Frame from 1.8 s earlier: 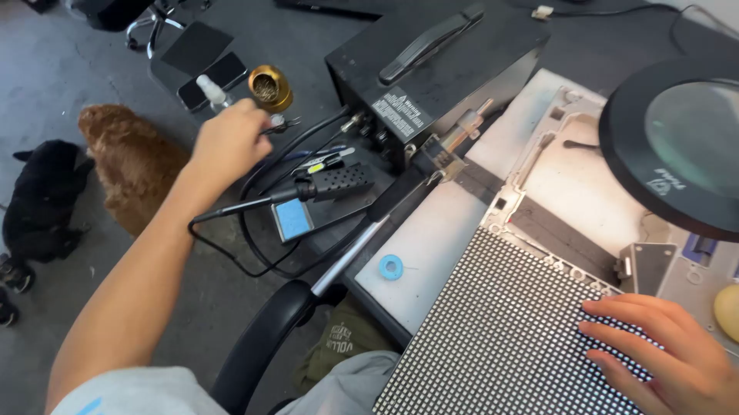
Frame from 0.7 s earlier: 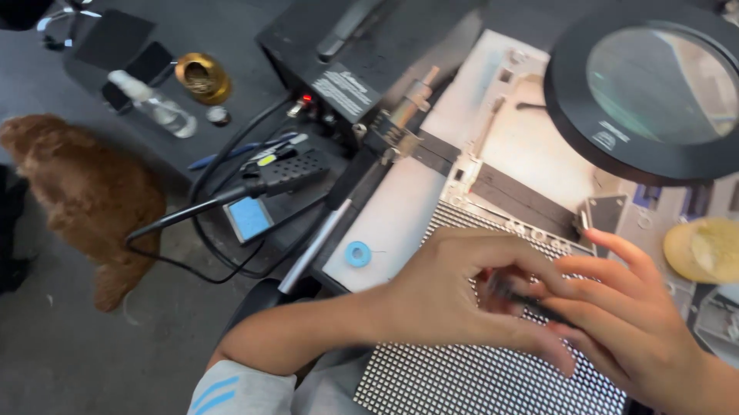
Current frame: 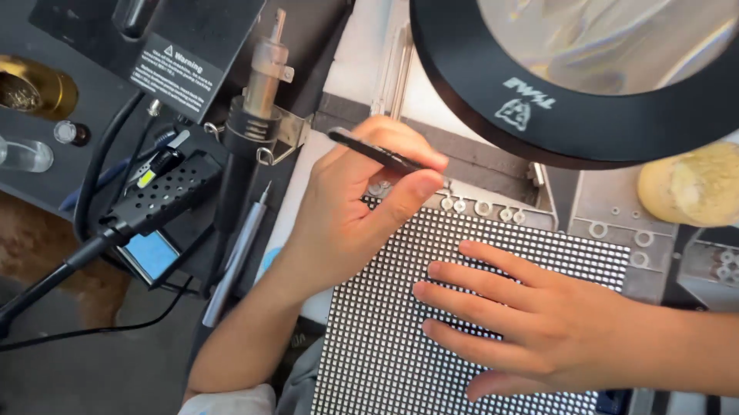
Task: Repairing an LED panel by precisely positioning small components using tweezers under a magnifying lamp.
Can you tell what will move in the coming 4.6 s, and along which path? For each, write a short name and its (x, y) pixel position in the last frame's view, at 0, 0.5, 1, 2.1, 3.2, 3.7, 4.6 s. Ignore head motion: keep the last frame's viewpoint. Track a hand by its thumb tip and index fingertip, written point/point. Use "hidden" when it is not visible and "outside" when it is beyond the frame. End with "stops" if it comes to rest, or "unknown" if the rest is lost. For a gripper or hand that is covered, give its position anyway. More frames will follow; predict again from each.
black metal tweezers: (387, 157) (392, 165) (400, 178) (414, 176) (413, 189) (412, 188) (410, 194)
left hand: (432, 174)/(442, 168) (438, 177)/(439, 164) (432, 186)/(438, 178) (442, 191)/(447, 183) (443, 209)/(446, 205) stops
right hand: (460, 405)/(430, 326) (464, 368)/(433, 317) (468, 341)/(433, 316) (475, 337)/(442, 326) (474, 346)/(422, 312) (480, 340)/(430, 309) (474, 343)/(425, 330)

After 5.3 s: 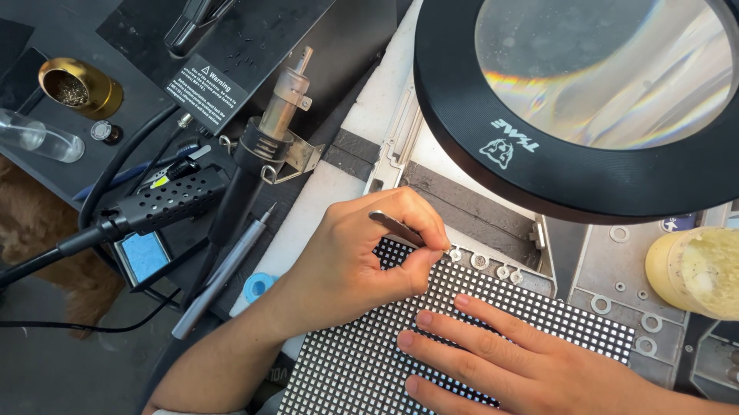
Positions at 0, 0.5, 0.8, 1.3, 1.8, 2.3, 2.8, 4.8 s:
black metal tweezers: (405, 232) (406, 231) (401, 231) (402, 231) (403, 235) (404, 236) (405, 237) (395, 243)
left hand: (434, 250)/(438, 246) (432, 249)/(439, 247) (436, 245)/(435, 242) (432, 248)/(437, 243) (433, 250)/(436, 250) (434, 249)/(437, 248) (434, 249)/(437, 248) (433, 250)/(424, 253)

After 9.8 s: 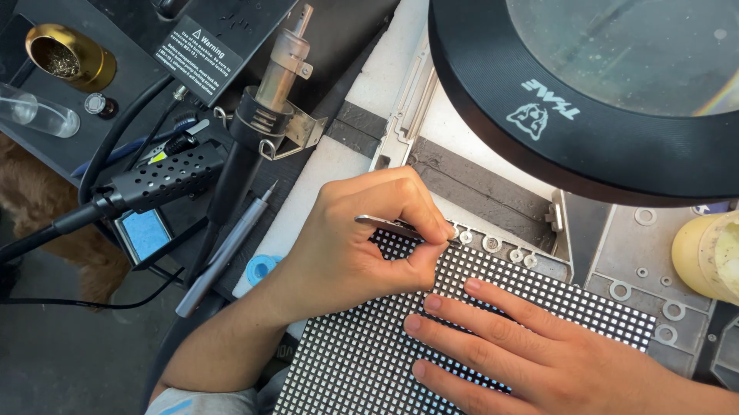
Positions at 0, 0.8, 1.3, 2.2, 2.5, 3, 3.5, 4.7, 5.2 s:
black metal tweezers: (401, 229) (398, 230) (398, 230) (395, 229) (398, 216) (403, 225) (397, 270) stops
left hand: (437, 235)/(431, 240) (436, 234)/(430, 240) (437, 236)/(434, 243) (436, 235)/(431, 241) (442, 228)/(436, 223) (437, 234)/(438, 233) (437, 243)/(426, 261) (444, 252)/(420, 268) (451, 257)/(424, 272)

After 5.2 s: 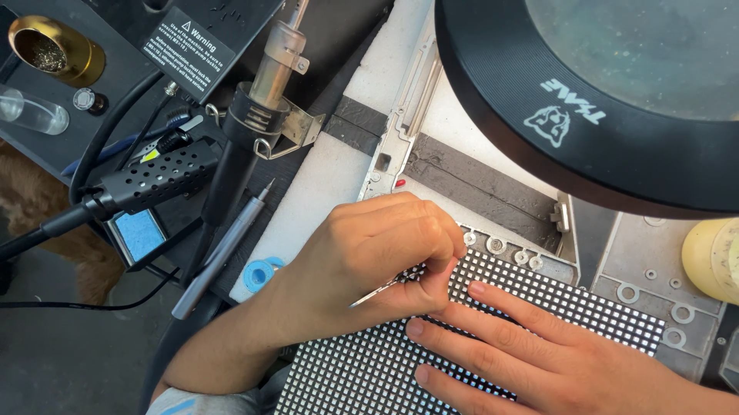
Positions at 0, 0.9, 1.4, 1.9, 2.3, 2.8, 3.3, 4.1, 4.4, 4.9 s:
black metal tweezers: (398, 280) (399, 283) (397, 290) (397, 284) (397, 286) (397, 284) (396, 286) (399, 294) (387, 284) (416, 309)
left hand: (457, 262)/(428, 278) (454, 265)/(426, 284) (456, 269)/(424, 287) (455, 267)/(424, 284) (457, 269)/(424, 285) (459, 269)/(425, 285) (456, 268)/(426, 286) (454, 277)/(425, 299) (452, 273)/(429, 275) (475, 316)/(481, 302)
right hand: (473, 408)/(418, 372) (470, 410)/(418, 372) (473, 400)/(420, 372) (472, 408)/(418, 374) (473, 408)/(418, 374) (470, 408)/(416, 375) (473, 406)/(419, 373) (481, 396)/(415, 381) (491, 379)/(449, 341) (520, 268)/(515, 227)

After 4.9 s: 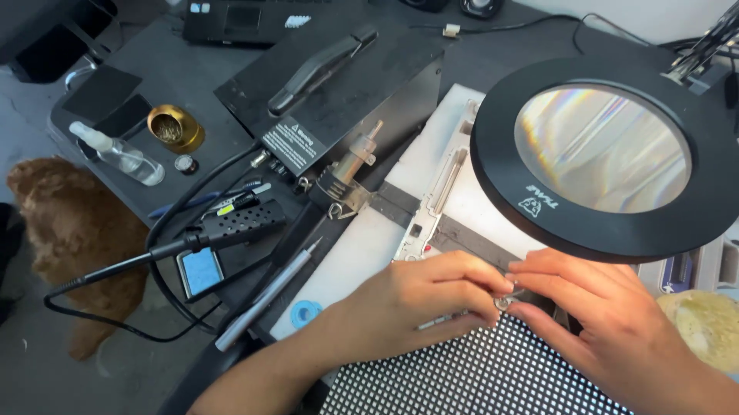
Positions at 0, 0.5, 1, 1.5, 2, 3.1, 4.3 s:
black metal tweezers: (448, 319) (452, 319) (429, 268) (433, 241) (431, 243) (426, 263) (422, 263)
LED matrix panel: (479, 386) (477, 379) (471, 377) (471, 370) stops
left hand: (488, 327)/(492, 313) (485, 327)/(485, 318) (461, 268)/(460, 263) (455, 253)/(454, 238) (447, 252)/(446, 240) (448, 273)/(443, 265) (445, 272)/(438, 266)
right hand: (517, 311)/(513, 280) (523, 296)/(525, 290) (526, 289)/(526, 282) (501, 355)/(485, 291) (500, 363)/(496, 311) (492, 348)/(492, 314) (494, 344)/(492, 319)

